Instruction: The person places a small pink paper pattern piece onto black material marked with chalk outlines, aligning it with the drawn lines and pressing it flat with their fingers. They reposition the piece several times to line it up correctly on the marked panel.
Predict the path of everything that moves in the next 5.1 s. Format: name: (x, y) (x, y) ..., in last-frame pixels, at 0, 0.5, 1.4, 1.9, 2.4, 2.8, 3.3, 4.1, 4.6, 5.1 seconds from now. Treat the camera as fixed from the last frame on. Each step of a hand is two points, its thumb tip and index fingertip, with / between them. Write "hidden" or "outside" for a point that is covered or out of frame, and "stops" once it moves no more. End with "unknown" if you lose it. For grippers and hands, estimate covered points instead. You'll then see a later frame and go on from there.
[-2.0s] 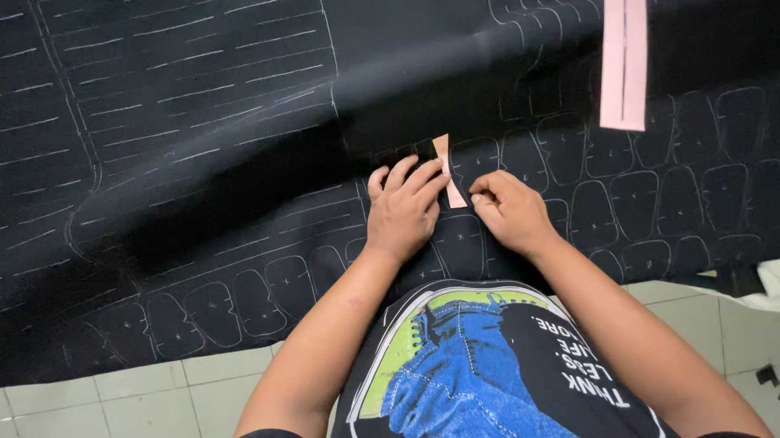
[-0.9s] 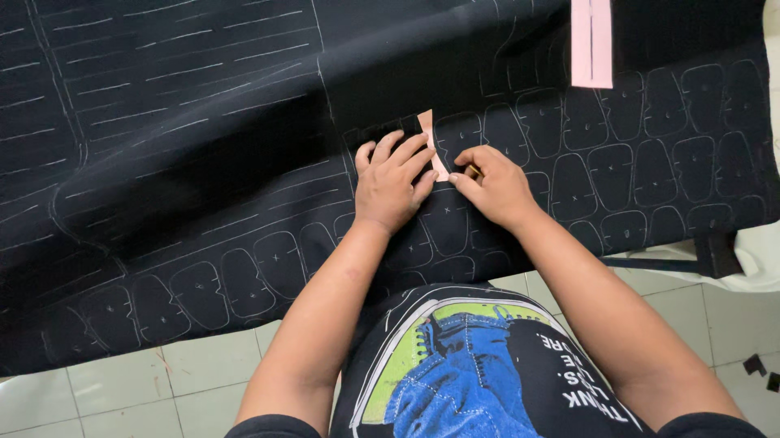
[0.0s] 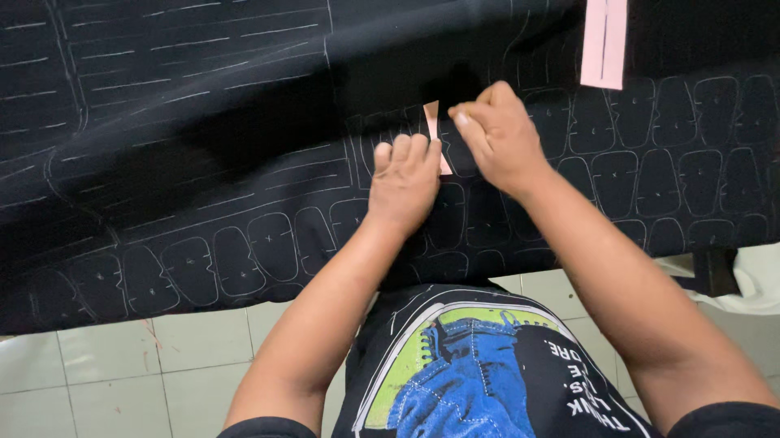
small pink hourglass-shaped paper pattern: (435, 136) (395, 154) (370, 128) (389, 126) (398, 122) (406, 119) (404, 111) (361, 107) (336, 139) (368, 149)
thin gold marking pen: (402, 148) (389, 143) (364, 93) (395, 99) (427, 148) (428, 148) (411, 129) hidden hidden hidden
black chalk-marked fabric sheet: (363, 112) (363, 112) (363, 112) (363, 112) (363, 112) (363, 112) (363, 112) (363, 112) (215, 72) (205, 68)
left hand: (435, 169)/(436, 140) (389, 182)/(392, 153) (370, 154)/(369, 134) (389, 155)/(385, 134) (398, 152)/(395, 131) (404, 142)/(403, 129) (401, 146)/(399, 123) (321, 131)/(320, 90) (278, 187)/(263, 145) (256, 167)/(255, 136)
right hand: (462, 122)/(456, 119) (384, 130)/(390, 126) (362, 83)/(365, 82) (400, 94)/(402, 93) (428, 147)/(428, 148) (422, 153)/(424, 149) (410, 132)/(412, 126) (357, 132)/(373, 109) (336, 159)/(348, 160) (362, 158)/(375, 157)

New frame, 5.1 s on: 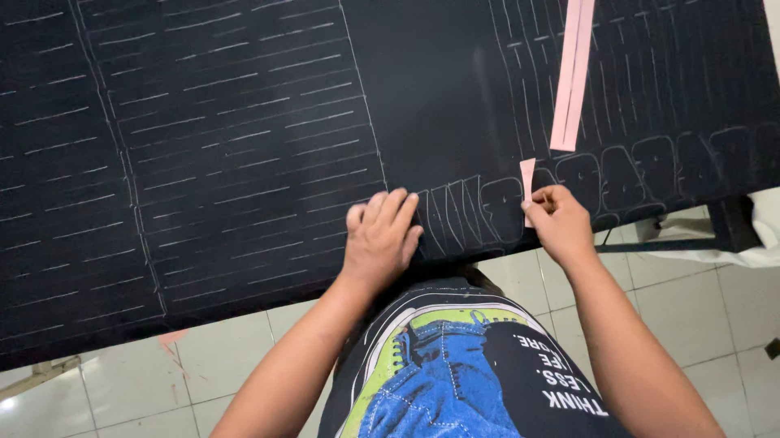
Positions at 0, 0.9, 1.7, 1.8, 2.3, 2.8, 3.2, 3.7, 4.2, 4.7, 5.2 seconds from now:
small pink hourglass-shaped paper pattern: (528, 191) (421, 144) stops
thin gold marking pen: hidden (446, 152) (444, 148) (444, 147) (443, 145) (438, 127) stops
black chalk-marked fabric sheet: (390, 131) (404, 105) stops
left hand: (419, 232)/(414, 196) (407, 172)/(407, 141) (418, 176)/(409, 139) stops
right hand: (525, 202)/(534, 198) (431, 164)/(431, 161) (432, 177)/(422, 143) (432, 177)/(420, 143) (433, 167)/(420, 130) (429, 162)/(419, 107) stops

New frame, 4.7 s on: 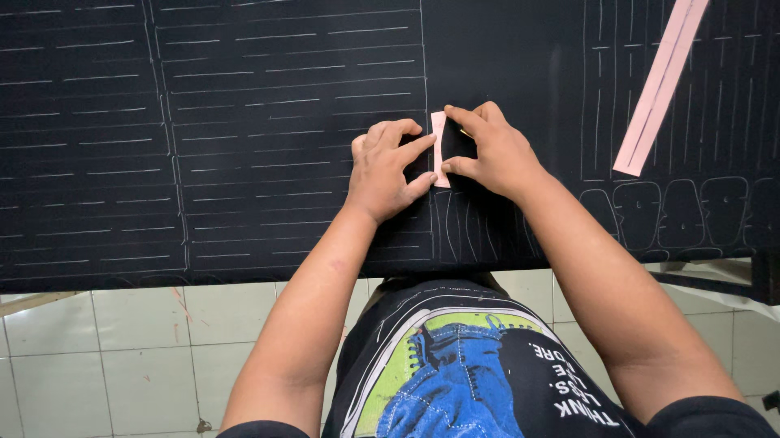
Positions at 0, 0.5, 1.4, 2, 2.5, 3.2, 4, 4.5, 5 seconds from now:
small pink hourglass-shaped paper pattern: (439, 150) (438, 149) (443, 153) (446, 144) (445, 145) (447, 145) (449, 144) (450, 145) (467, 143)
thin gold marking pen: (466, 131) (465, 130) (441, 131) (440, 104) (461, 103) (477, 184) (457, 145) (482, 159) (495, 155)
left hand: (433, 180)/(433, 141) (433, 179)/(433, 138) (457, 179)/(439, 137) (447, 175)/(440, 160) (439, 163)/(438, 149) (440, 170)/(444, 150) (446, 181)/(447, 136) (442, 183)/(447, 148) (457, 171)/(456, 134)
right hand: (446, 171)/(448, 107) (446, 169)/(448, 107) (436, 120)/(439, 119) (440, 98)/(440, 97) (460, 97)/(463, 97) (472, 188)/(471, 182) (454, 150)/(455, 146) (462, 164)/(461, 155) (474, 163)/(474, 161)

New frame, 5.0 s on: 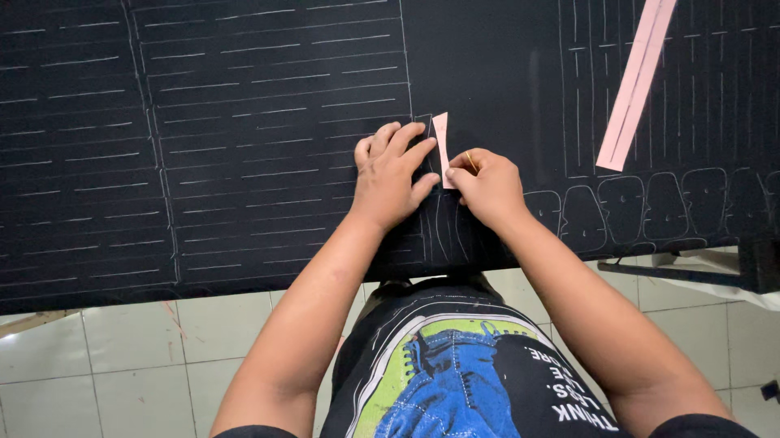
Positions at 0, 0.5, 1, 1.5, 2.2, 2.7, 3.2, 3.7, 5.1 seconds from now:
thin gold marking pen: (472, 162) (469, 163) (469, 174) (468, 176) (470, 175) (468, 177) (457, 156) (445, 132) (479, 185)
left hand: (434, 180)/(431, 143) (440, 182)/(441, 144) (435, 170)/(440, 143) (442, 179)/(440, 141) (443, 181)/(439, 144) (442, 180)/(438, 141) (449, 176)/(449, 163) (457, 179)/(445, 137) (446, 182)/(447, 151)
right hand: (451, 170)/(451, 169) (456, 169)/(450, 164) (460, 189)/(453, 162) (457, 187)/(453, 163) (465, 184)/(453, 164) (457, 187)/(452, 165) (470, 134)/(466, 127) (442, 123)/(446, 120) (474, 189)/(474, 183)

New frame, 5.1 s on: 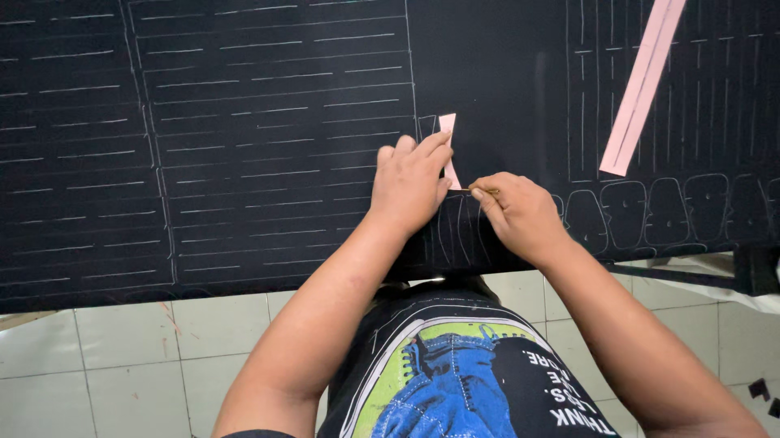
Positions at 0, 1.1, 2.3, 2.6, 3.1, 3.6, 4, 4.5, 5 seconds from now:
thin gold marking pen: (480, 190) (464, 150) (483, 161) (485, 163) (483, 128) (480, 125) (480, 126) (478, 127) (469, 123)
right hand: (475, 193)/(475, 187) (463, 153)/(460, 150) (467, 169)/(465, 167) (471, 172)/(469, 161) (472, 146)/(471, 109) (463, 153)/(467, 107) (462, 154)/(467, 107) (462, 155)/(466, 109) (473, 112)/(473, 109)

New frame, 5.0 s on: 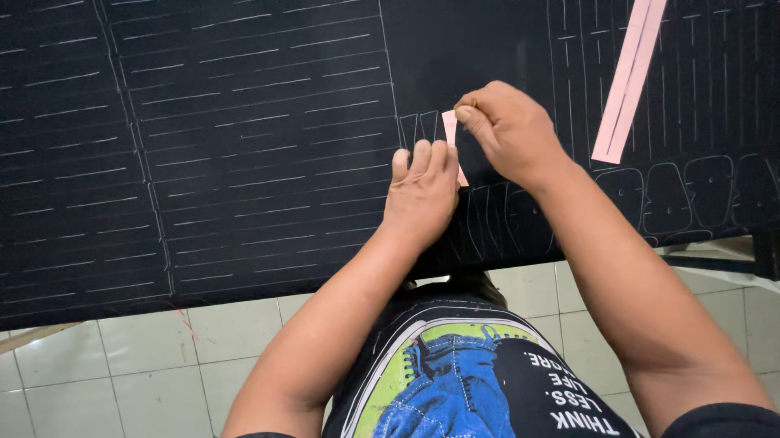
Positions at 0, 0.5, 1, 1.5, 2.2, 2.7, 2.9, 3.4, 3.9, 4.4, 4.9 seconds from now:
small pink hourglass-shaped paper pattern: (453, 147) (455, 149) (455, 146) (455, 147) (454, 147) (454, 145) (453, 145) (472, 140) stops
thin gold marking pen: (461, 123) (449, 120) (466, 100) (477, 171) (477, 186) (479, 148) (489, 151) (504, 151) (502, 154) (498, 159) (495, 161)
left hand: (452, 178)/(450, 150) (451, 184)/(451, 147) (453, 175)/(452, 149) (453, 175)/(451, 145) (444, 172)/(453, 146) (456, 178)/(450, 137) (454, 181)/(449, 144) (451, 179)/(450, 137) (451, 171)/(471, 144) (460, 174)/(469, 147) (468, 179)/(466, 145)
right hand: (462, 113)/(463, 110) (449, 115)/(452, 112) (463, 98)/(466, 95) (476, 175)/(477, 169) (467, 192)/(469, 185) (472, 148)/(471, 146) (481, 154)/(476, 150) (485, 159)/(486, 157) (484, 160)/(483, 159) (481, 162)/(478, 159) (480, 163)/(477, 157)

